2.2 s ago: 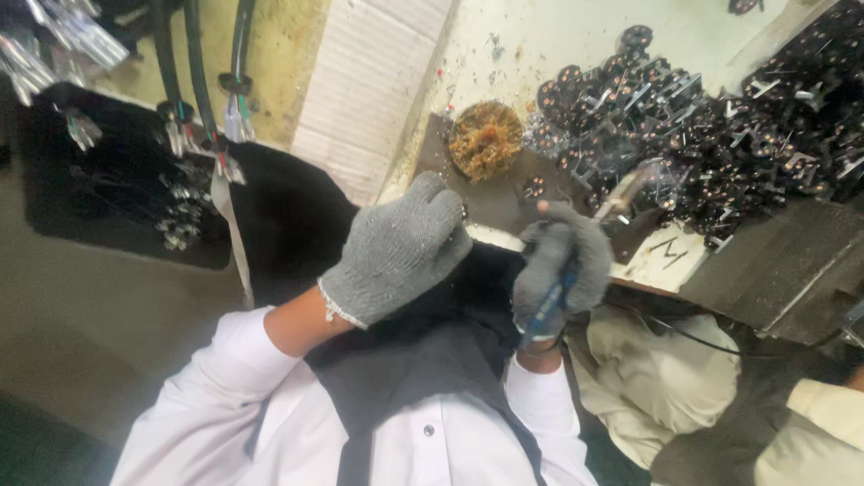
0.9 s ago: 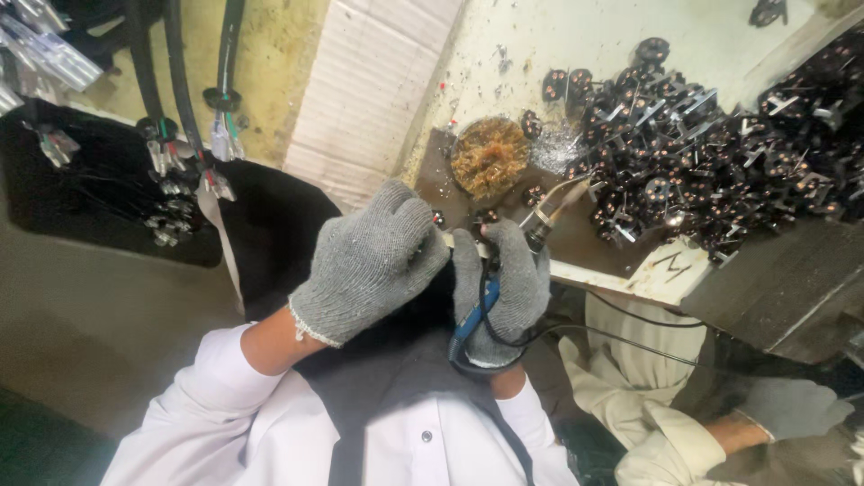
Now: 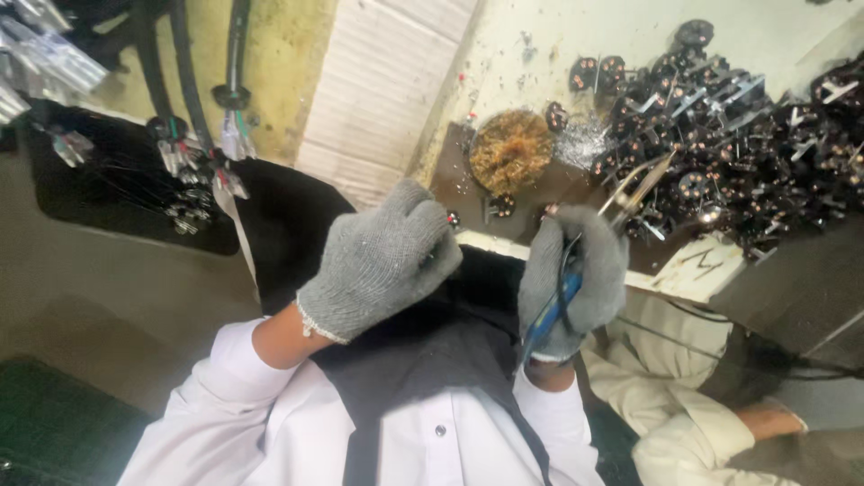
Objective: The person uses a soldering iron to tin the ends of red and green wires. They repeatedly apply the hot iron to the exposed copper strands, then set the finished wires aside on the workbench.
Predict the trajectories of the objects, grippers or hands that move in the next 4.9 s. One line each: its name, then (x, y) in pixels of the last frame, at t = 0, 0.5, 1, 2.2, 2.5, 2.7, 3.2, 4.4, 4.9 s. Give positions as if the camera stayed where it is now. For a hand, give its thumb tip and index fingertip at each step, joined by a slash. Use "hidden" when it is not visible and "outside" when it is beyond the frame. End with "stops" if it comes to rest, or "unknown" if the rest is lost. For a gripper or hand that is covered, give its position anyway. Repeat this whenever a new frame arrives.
blue-handled soldering iron: (589, 254) (519, 273) (591, 248) (631, 275) (709, 299) (571, 273) (570, 277) (598, 267) (550, 269)
black cable with red and green wires: (448, 220) (407, 246) hidden hidden hidden hidden hidden hidden hidden
black cable with red and green wires: (236, 65) (236, 65) (236, 65) (513, 298) (444, 273) (479, 273) (493, 266) (463, 229) (454, 242)
left hand: (448, 232)/(433, 227) (382, 258)/(380, 228) unknown
right hand: (545, 222)/(555, 219) (525, 245)/(528, 215) (567, 224)/(582, 207) (543, 275)/(574, 262) (645, 281)/(650, 277) (522, 269)/(570, 258) (501, 263)/(549, 257) (543, 243)/(589, 247) (527, 255)/(548, 231)

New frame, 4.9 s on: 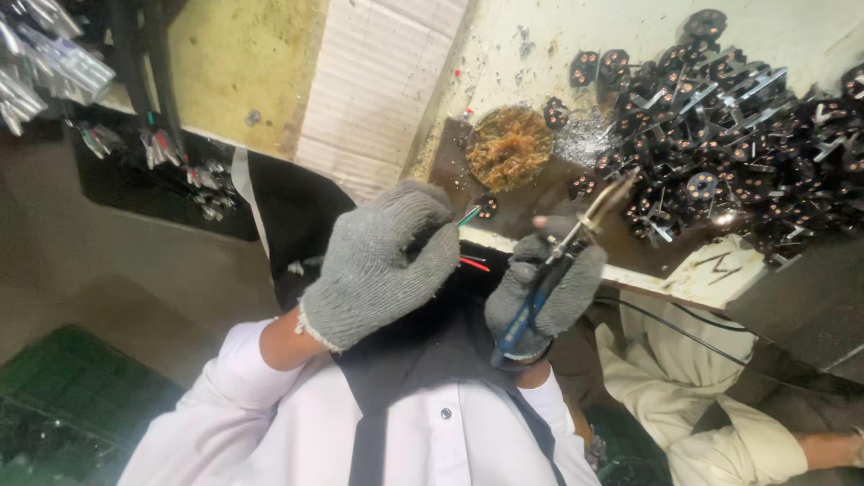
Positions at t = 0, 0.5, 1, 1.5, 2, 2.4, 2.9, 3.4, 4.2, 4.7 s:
blue-handled soldering iron: (560, 267) (563, 295) (554, 301) (536, 306) (561, 297) (535, 304) (539, 301) (548, 294) (599, 262) (558, 278)
left hand: (459, 233)/(447, 220) (481, 238)/(464, 229) (478, 238)/(460, 230) (488, 236)/(462, 227) (482, 242)/(460, 234) (484, 244)/(462, 233) (482, 241)/(459, 233) (483, 238)/(456, 230) (487, 222)/(475, 206) (470, 242)/(452, 231)
right hand: (536, 252)/(559, 228) (553, 289)/(555, 260) (535, 299)/(544, 271) (531, 285)/(535, 263) (537, 288)/(550, 263) (530, 274)/(540, 258) (535, 283)/(534, 265) (533, 268)/(524, 256) (571, 228)/(556, 228) (511, 259)/(515, 239)

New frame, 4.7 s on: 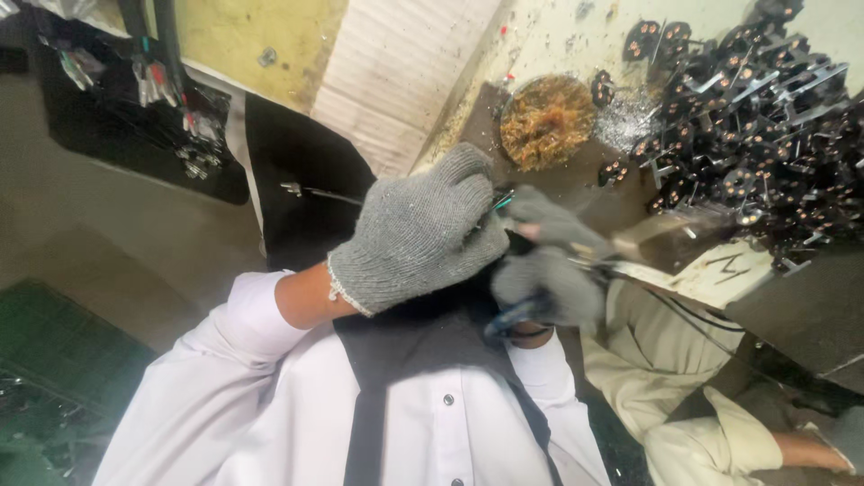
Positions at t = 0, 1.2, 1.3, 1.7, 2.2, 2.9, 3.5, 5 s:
blue-handled soldering iron: (581, 270) (593, 271) (588, 277) (586, 264) (634, 273) (547, 251) (590, 263) (558, 300)
black cable with red and green wires: (495, 208) (508, 254) (506, 253) (508, 249) (494, 219) (509, 208) (497, 211) (492, 212)
round black connector with copper contacts: (504, 197) (519, 241) (515, 241) (517, 230) hidden hidden (506, 199) (499, 204)
left hand: (487, 224)/(469, 210) (503, 283)/(500, 256) (501, 274)/(499, 249) (492, 272)/(486, 252) (487, 237)/(476, 225) (499, 226)/(494, 214) (506, 233)/(482, 218) (493, 232)/(475, 220)
right hand: (532, 245)/(539, 225) (518, 258)/(591, 253) (517, 253)/(586, 251) (515, 258)/(589, 247) (560, 237)/(622, 251) (506, 226)/(527, 208) (564, 236)/(565, 223) (538, 279)/(546, 261)

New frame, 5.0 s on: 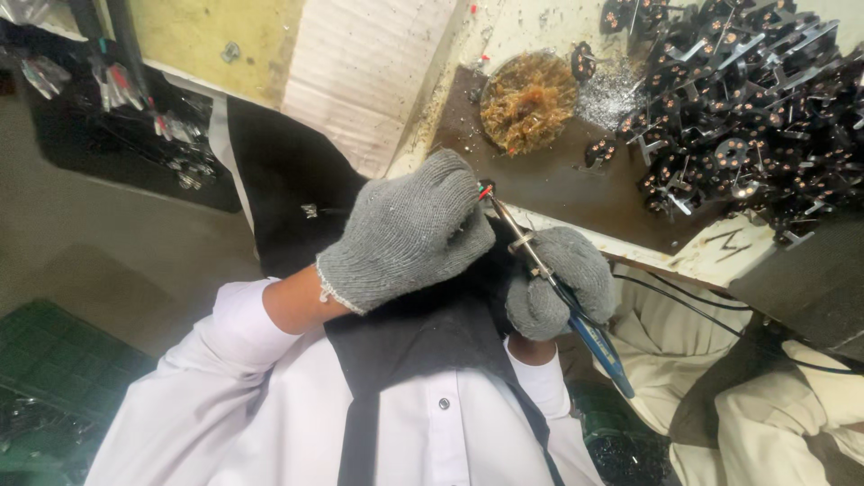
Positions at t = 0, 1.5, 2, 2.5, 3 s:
blue-handled soldering iron: (553, 283) (562, 279) (689, 305) (683, 91) (588, 218)
round black connector with copper contacts: (599, 151) (599, 151) (599, 151) (580, 165) (562, 178)
right hand: (532, 264)/(540, 245) (537, 264)/(537, 237) (648, 279)/(639, 265) (639, 84)/(672, 35) (562, 189)/(577, 173)

